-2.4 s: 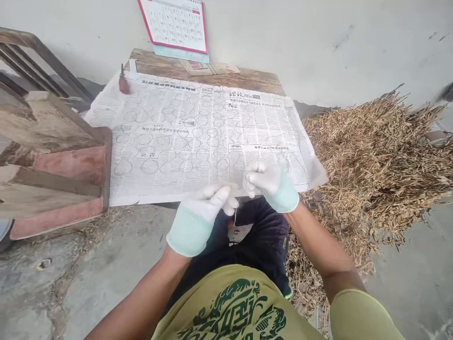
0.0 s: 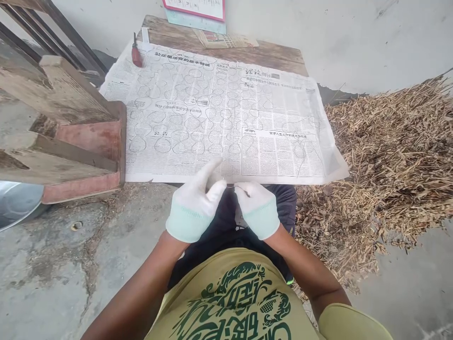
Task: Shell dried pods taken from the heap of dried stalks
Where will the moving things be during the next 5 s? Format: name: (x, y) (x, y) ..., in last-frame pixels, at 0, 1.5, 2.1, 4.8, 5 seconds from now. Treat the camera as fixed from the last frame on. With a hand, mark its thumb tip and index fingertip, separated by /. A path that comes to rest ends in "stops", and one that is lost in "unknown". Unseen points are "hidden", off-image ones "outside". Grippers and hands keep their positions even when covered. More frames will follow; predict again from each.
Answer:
thin metal wire: (231, 186) (229, 191) stops
left hand: (222, 178)/(219, 160) (225, 186)/(229, 189) (236, 196)/(234, 204) (231, 208)/(227, 220) unknown
right hand: (237, 186)/(232, 194) (227, 199)/(228, 201) (235, 185)/(236, 194) (237, 194)/(240, 203) (239, 190)/(241, 201)

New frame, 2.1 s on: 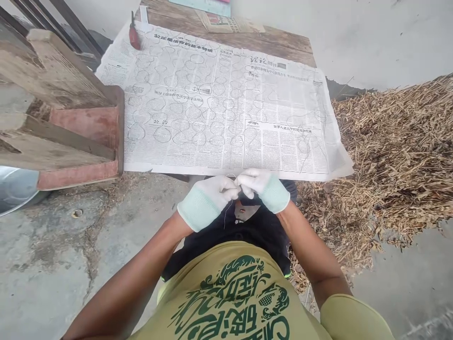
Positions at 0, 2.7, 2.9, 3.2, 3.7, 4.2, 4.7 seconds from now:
left hand: (236, 190)/(234, 198) (231, 202)/(227, 213) unknown
right hand: (236, 179)/(237, 187) (238, 187)/(240, 197) (240, 183)/(242, 195) (241, 181)/(245, 193) (237, 185)/(249, 200) (239, 179)/(238, 189) (235, 201)/(225, 198)

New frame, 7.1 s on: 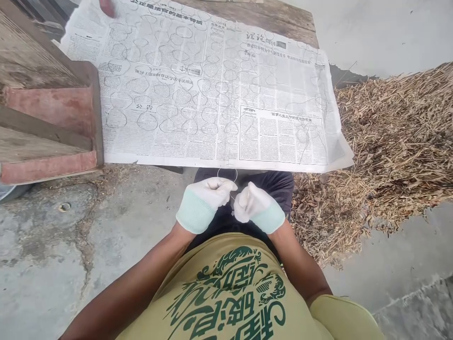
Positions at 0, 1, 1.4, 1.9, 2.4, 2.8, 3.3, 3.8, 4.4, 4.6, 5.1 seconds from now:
thin metal wire: (233, 179) (238, 188) (242, 191) (235, 186) (236, 184) (239, 183) (239, 183) (238, 184) (237, 186) (234, 183) (231, 179)
left hand: (230, 185)/(236, 189) (238, 196)/(242, 201) (243, 201)/(243, 209) (235, 193)/(239, 200) (236, 193)/(239, 198) (240, 189)/(243, 194) (238, 186)/(240, 193) (239, 189)/(237, 197) (241, 193)/(237, 199) (237, 188)/(236, 195) (234, 179)/(235, 184)
right hand: (246, 181)/(241, 207) (246, 186)/(254, 215) (246, 210)/(255, 219) (252, 192)/(243, 198) (247, 195)/(238, 191) (248, 192)/(239, 189) (246, 192)/(238, 188) (243, 191)/(237, 192) (239, 192)/(235, 196) (241, 190)/(237, 186) (255, 186)/(247, 180)

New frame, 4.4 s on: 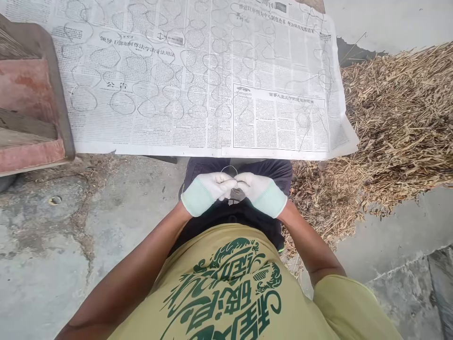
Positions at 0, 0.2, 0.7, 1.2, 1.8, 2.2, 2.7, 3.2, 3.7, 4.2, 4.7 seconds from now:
thin metal wire: (233, 176) (230, 173) (226, 169) (228, 170) (233, 171) (236, 172) (237, 175) (239, 175) (244, 171) (241, 171) (237, 173)
left hand: (237, 183)/(233, 189) (233, 178)/(231, 185) (229, 169)/(230, 174) (235, 175)/(236, 182) (241, 174)/(236, 189) (242, 177)/(238, 189) (241, 180)/(241, 188) (241, 174)/(244, 181) (236, 169)/(238, 170) (237, 171)/(237, 173) (229, 166)/(232, 160)
right hand: (235, 182)/(231, 186) (237, 180)/(232, 176) (252, 176)/(243, 170) (245, 182)/(241, 186) (244, 178)/(243, 182) (246, 179)/(243, 181) (247, 183)/(242, 184) (252, 179)/(247, 182) (254, 173)/(250, 176) (251, 177)/(245, 176) (249, 179)/(241, 178)

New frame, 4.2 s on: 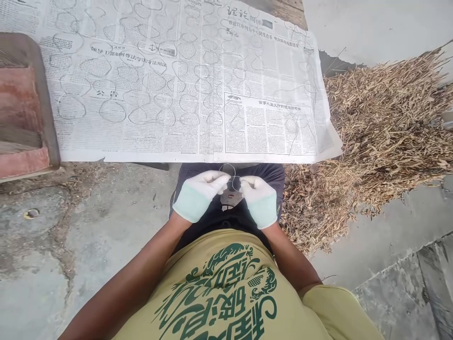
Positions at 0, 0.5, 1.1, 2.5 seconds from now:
left hand: (229, 176)/(229, 178) (221, 171)/(224, 165) (221, 170)/(223, 164) (220, 175)/(227, 175)

